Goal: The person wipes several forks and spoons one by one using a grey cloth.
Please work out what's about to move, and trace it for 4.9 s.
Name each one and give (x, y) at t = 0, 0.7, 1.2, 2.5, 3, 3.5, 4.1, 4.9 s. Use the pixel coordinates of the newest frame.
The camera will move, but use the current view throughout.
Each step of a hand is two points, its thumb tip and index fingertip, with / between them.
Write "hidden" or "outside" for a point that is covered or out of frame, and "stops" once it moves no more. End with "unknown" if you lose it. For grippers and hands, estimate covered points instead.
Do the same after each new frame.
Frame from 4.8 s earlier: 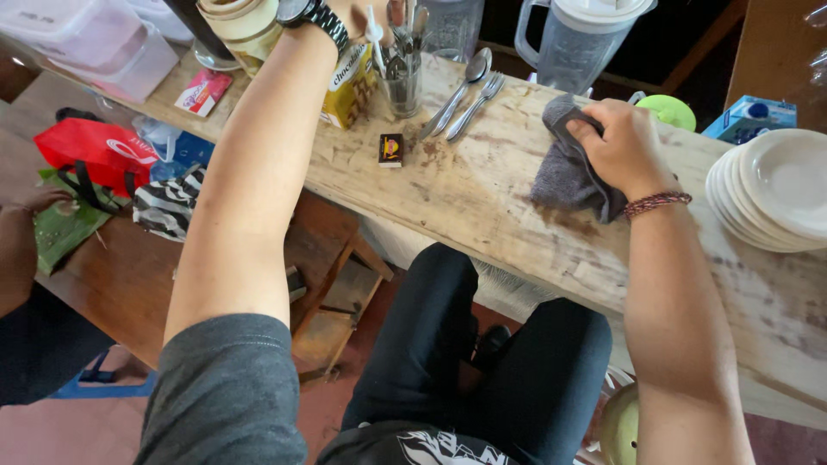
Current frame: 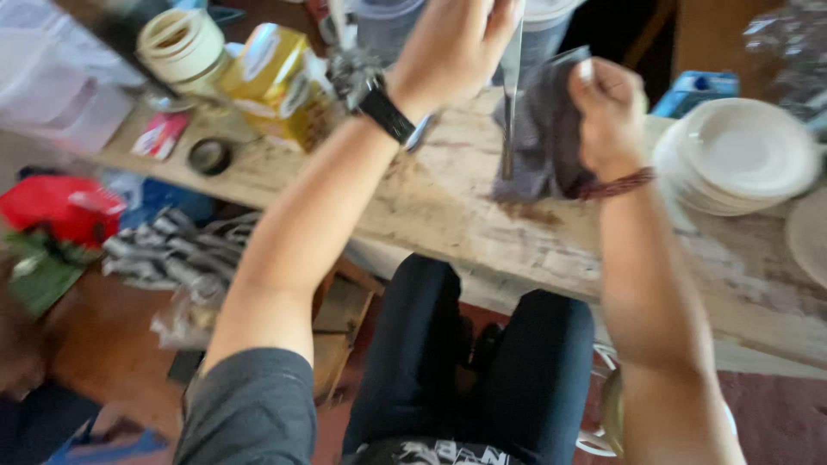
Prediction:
grey cloth: (543, 136) (523, 153) (523, 146) (552, 129) (572, 127) (557, 119) (559, 118) (531, 141)
steel table knife: hidden (539, 42) (459, 28) (582, 73) (573, 86) (562, 83) (570, 89) (564, 47)
right hand: (568, 67)/(571, 97) (537, 88)/(531, 92) (535, 102)/(525, 108) (596, 54)/(586, 72) (654, 44)/(629, 51) (600, 53)/(585, 62) (606, 53)/(598, 64) (551, 83)/(553, 81)

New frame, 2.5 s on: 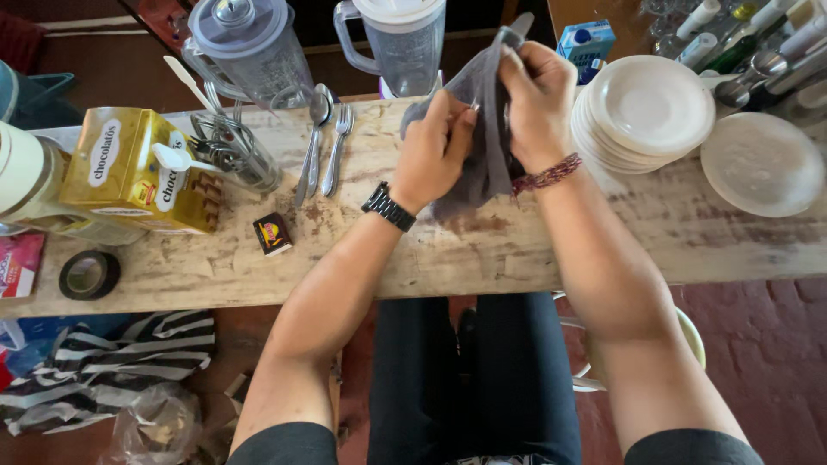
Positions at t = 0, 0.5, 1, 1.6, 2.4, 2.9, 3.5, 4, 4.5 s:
grey cloth: (476, 142) (495, 133) (478, 132) (479, 130) (457, 153) (486, 131) (476, 132) (465, 134) (481, 117)
steel table knife: (488, 80) (484, 96) (471, 96) (482, 100) (461, 54) (473, 105) (464, 105) (458, 105) (469, 110)
left hand: (467, 112)/(460, 116) (465, 122)/(457, 117) (462, 117)/(458, 117) (466, 120)/(467, 112) (434, 111)/(433, 101) (452, 138)/(450, 125) (447, 129)/(441, 124) (449, 129)/(441, 123) (454, 135)/(445, 129)
right hand: (496, 56)/(492, 77) (550, 33)/(527, 45) (500, 55)/(487, 68) (506, 53)/(501, 66) (458, 91)/(459, 87) (524, 57)/(502, 65) (509, 42)/(500, 71) (492, 52)/(486, 78) (529, 31)/(516, 53)

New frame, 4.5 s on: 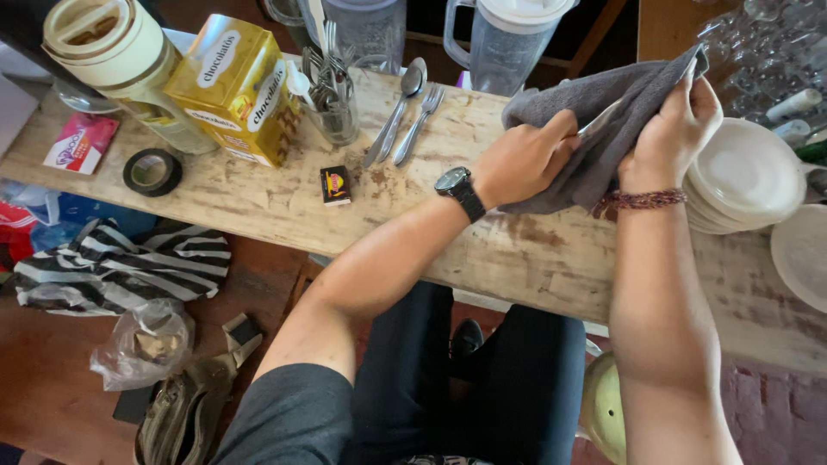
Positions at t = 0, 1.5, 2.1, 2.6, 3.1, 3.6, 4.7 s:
grey cloth: (597, 136) (540, 188) (531, 192) (554, 169) (560, 161) (581, 147) (597, 143)
steel table knife: (594, 124) (556, 67) (501, 70) (485, 79) (518, 84) (611, 82) (612, 112)
left hand: (575, 143)/(568, 134) (559, 98)/(557, 85) (504, 67)/(514, 73) (463, 43)/(469, 49) (521, 66)/(525, 66) (585, 114)/(576, 120) (602, 133)/(587, 131)
right hand: (683, 66)/(660, 83) (547, 108)/(541, 118) (507, 151)/(503, 153) (578, 120)/(573, 134) (609, 94)/(578, 91) (628, 97)/(617, 91) (647, 85)/(641, 94)

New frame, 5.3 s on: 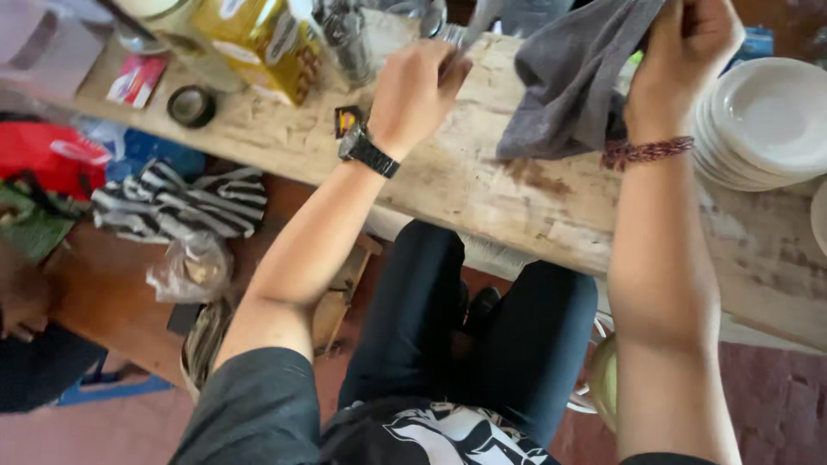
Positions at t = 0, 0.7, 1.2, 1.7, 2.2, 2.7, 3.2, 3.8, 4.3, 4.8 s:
grey cloth: (575, 84) (563, 85) (555, 107) (560, 84) (550, 96) (550, 96) (563, 92) (614, 121) (598, 123) (573, 110)
steel table knife: (476, 28) (462, 42) (450, 86) stops
steel fork: hidden hidden hidden hidden outside hidden hidden outside (611, 3) outside
left hand: (468, 62)/(448, 71) (465, 86)/(442, 78) (540, 54)/(571, 16) (303, 15)/(299, 4) outside outside unknown
right hand: outside/(661, 11) outside/(645, 28) (574, 35)/(575, 49) (610, 12)/(599, 19) (591, 27)/(584, 21) (583, 31)/(572, 22) (601, 41)/(587, 26) (642, 31)/(630, 39) (617, 38)/(602, 42) (587, 34)/(593, 31)

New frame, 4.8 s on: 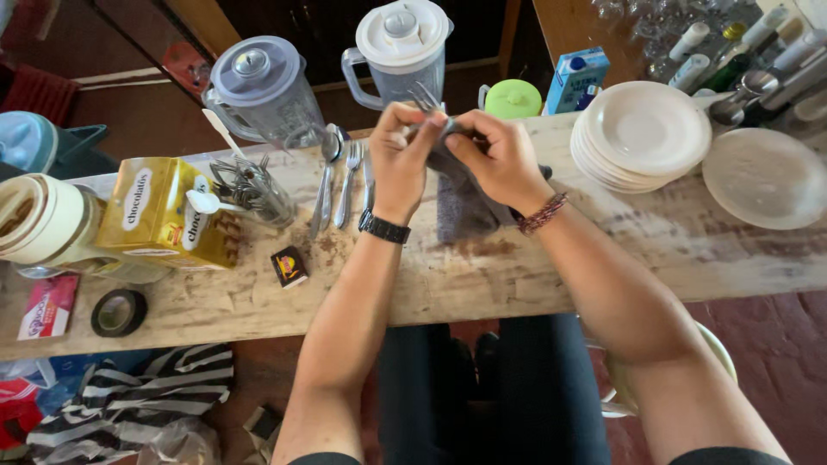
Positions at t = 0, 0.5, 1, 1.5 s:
left hand: (435, 116)/(421, 122) (419, 104)/(411, 107) (446, 121)/(430, 132) (442, 125)/(425, 130)
right hand: (448, 139)/(453, 134) (445, 151)/(442, 141) (454, 133)/(466, 123) (447, 144)/(453, 134)

